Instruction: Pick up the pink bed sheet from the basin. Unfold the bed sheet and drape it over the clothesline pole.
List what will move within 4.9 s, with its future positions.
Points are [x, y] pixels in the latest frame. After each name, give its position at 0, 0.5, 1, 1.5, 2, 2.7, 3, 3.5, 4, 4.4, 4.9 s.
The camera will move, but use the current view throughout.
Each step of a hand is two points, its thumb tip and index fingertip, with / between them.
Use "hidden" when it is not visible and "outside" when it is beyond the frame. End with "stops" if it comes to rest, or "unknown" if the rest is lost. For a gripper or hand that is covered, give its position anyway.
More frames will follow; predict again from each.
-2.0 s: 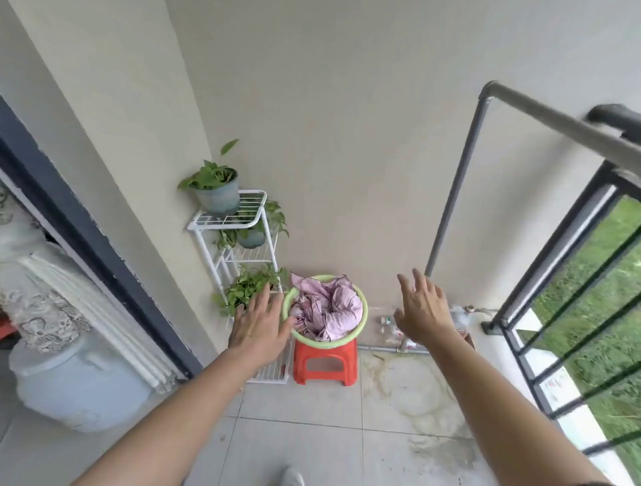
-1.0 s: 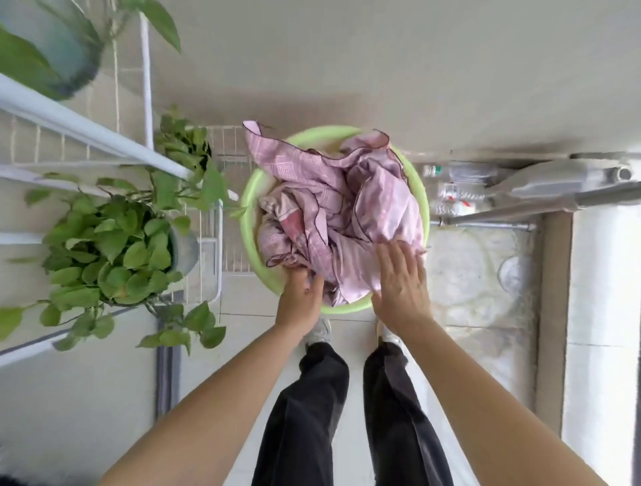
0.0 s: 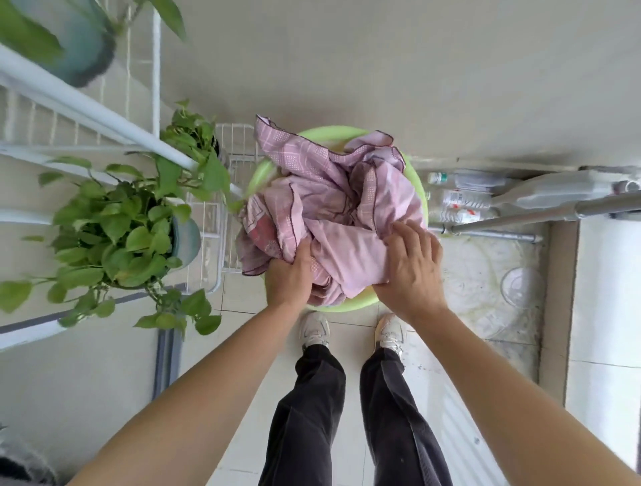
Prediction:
pink patterned bed sheet: [333, 215] [562, 17] hidden hidden hidden hidden hidden hidden hidden hidden hidden

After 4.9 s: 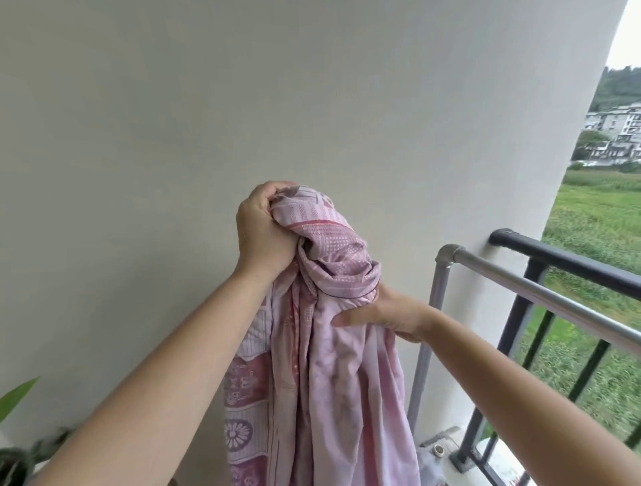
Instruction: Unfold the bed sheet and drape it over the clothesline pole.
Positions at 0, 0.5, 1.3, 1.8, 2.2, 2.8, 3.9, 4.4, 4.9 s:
pink patterned bed sheet: [320, 346] [343, 294] [486, 327] outside outside hidden outside outside outside
left hand: [297, 211]/[302, 193] [316, 203]/[301, 184] [501, 238]/[482, 210] [628, 364]/[604, 310] outside unknown
right hand: [336, 329]/[323, 285] [390, 163]/[396, 162] outside outside outside unknown

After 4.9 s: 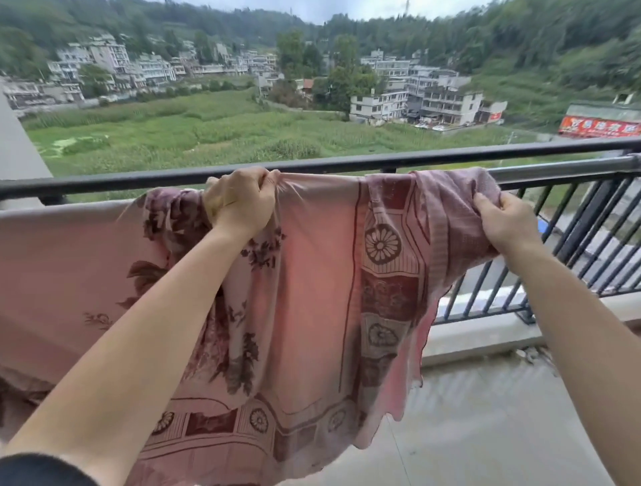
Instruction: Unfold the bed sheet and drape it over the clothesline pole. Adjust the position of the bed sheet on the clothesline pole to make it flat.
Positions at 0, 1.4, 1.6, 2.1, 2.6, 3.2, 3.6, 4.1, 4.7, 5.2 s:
pink patterned bed sheet: [250, 311] [479, 273] [476, 258] [507, 280] [639, 248] outside outside outside outside outside
left hand: [272, 169]/[261, 199] [495, 124]/[482, 130] [500, 130]/[488, 134] [575, 168]/[560, 169] outside/[634, 182] outside outside outside outside outside
right hand: [476, 193]/[475, 214] outside outside [589, 152]/[604, 166] outside [640, 156]/[624, 144] [628, 111]/[614, 124] outside outside outside

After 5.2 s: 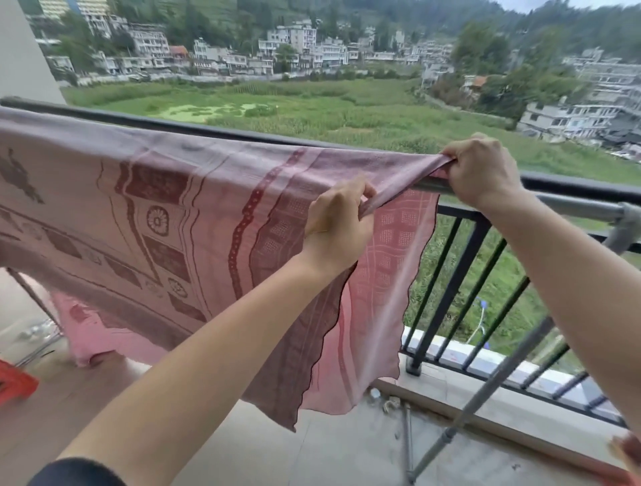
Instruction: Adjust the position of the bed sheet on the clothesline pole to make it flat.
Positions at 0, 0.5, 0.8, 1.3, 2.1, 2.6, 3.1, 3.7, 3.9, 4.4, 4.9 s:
pink patterned bed sheet: [190, 240] [310, 277] [350, 283] [318, 259] [329, 260] [317, 272] [292, 273] [208, 245] [162, 237] [97, 196] [30, 182]
left hand: [363, 208]/[368, 199] [537, 187]/[530, 188] [562, 221]/[565, 215] [492, 191]/[490, 180] [446, 197]/[428, 176] [447, 205]/[428, 218] [414, 240]/[405, 259] [192, 204]/[190, 212] [125, 204]/[114, 181] [34, 167]/[16, 144] outside
right hand: [454, 159]/[441, 160] [570, 186]/[564, 187] [628, 186]/[604, 180] [533, 264]/[528, 259] [636, 244]/[593, 261] [628, 256]/[621, 267] [571, 277]/[614, 260] [306, 198]/[316, 167] [231, 179]/[247, 151] [92, 149]/[105, 128] outside/[14, 115]

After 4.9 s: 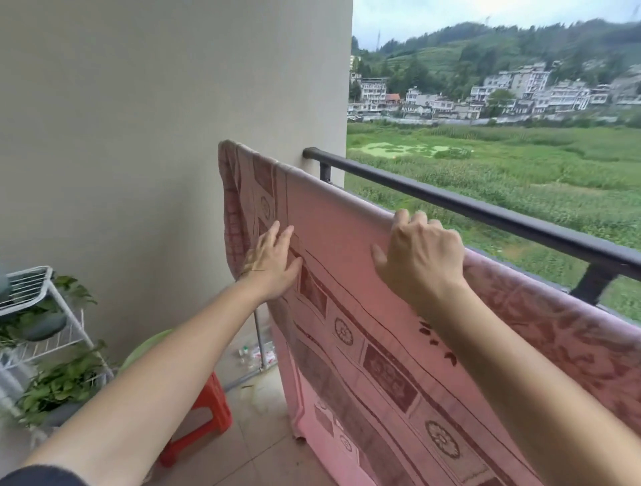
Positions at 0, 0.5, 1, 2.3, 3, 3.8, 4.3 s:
pink patterned bed sheet: [376, 331] [289, 249] [275, 222] [250, 236] [229, 231] [259, 234] [242, 227]
left hand: [299, 256]/[289, 224] [233, 201]/[228, 187] [226, 163]/[225, 161] [206, 209]/[209, 207] [218, 149]/[229, 160] [221, 186]/[223, 188] [223, 161]/[225, 168]
right hand: [374, 240]/[402, 227] [279, 180]/[301, 178] [246, 153]/[255, 152] [223, 231]/[223, 228] [234, 174]/[242, 157] [250, 197]/[249, 193] [259, 177]/[272, 151]

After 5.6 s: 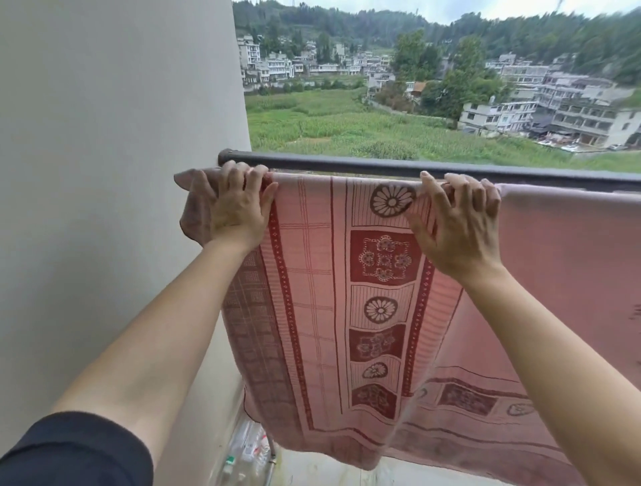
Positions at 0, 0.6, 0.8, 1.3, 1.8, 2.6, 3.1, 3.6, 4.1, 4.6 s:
pink patterned bed sheet: [451, 321] [530, 333] [582, 340] [597, 338] [530, 321] outside outside outside outside outside
left hand: [271, 184]/[263, 177] [447, 239]/[435, 204] [484, 228]/[473, 187] [423, 246]/[452, 186] [342, 178]/[320, 174] outside outside outside outside outside
right hand: [412, 211]/[438, 172] [557, 312]/[586, 289] [629, 297]/outside outside [536, 223]/[579, 174] outside outside outside outside outside

